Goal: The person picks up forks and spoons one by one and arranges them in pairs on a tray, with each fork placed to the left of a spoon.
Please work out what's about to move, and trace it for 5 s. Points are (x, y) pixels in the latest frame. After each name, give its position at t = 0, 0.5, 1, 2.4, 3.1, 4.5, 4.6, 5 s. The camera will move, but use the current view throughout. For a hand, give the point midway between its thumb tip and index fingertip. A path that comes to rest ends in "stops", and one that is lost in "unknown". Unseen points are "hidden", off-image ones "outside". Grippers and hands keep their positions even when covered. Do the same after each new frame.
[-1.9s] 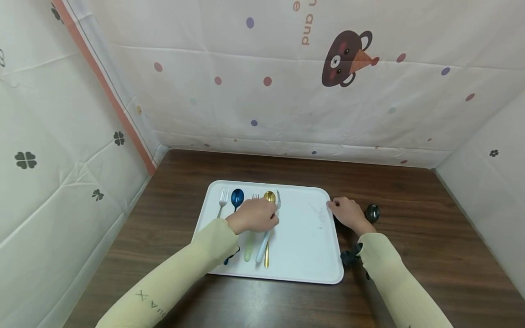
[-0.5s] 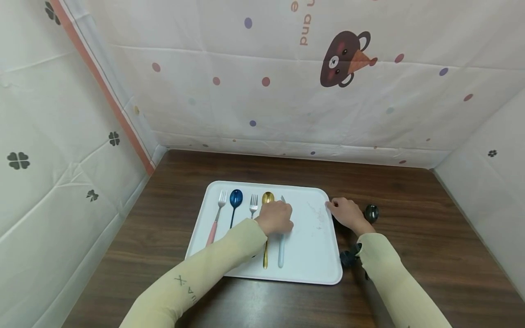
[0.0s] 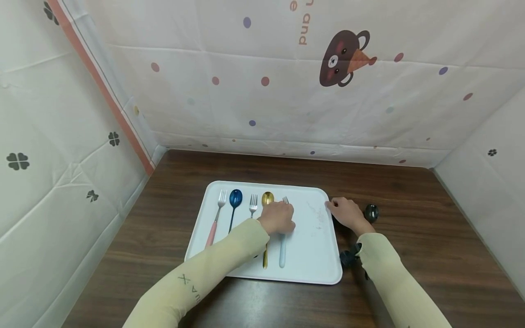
left hand: (290, 225) (293, 225) (295, 224) (289, 212) (261, 198) (209, 194) (207, 195) (205, 198)

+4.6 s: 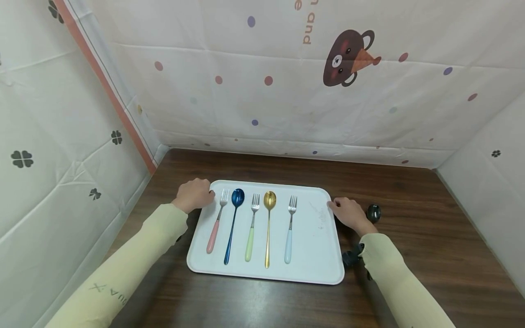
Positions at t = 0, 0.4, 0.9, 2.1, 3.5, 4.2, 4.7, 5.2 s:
long black spoon: (373, 220) (373, 220) (373, 220) (373, 220) (373, 220) (373, 220) (371, 243) (368, 240)
right hand: (336, 210) (336, 210) (336, 210) (335, 211) (361, 214) (378, 224) stops

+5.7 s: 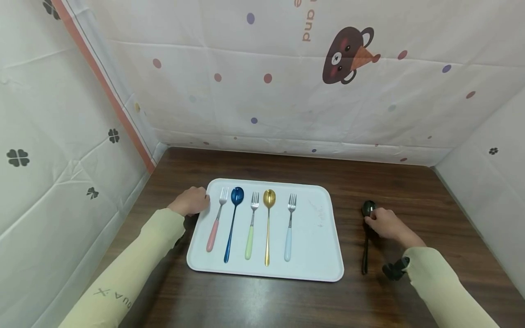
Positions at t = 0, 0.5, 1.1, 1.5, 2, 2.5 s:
long black spoon: (367, 236) (359, 230) (340, 225) (327, 224) (316, 225) hidden
right hand: (373, 225) (364, 217) (347, 212) (333, 211) (320, 211) unknown

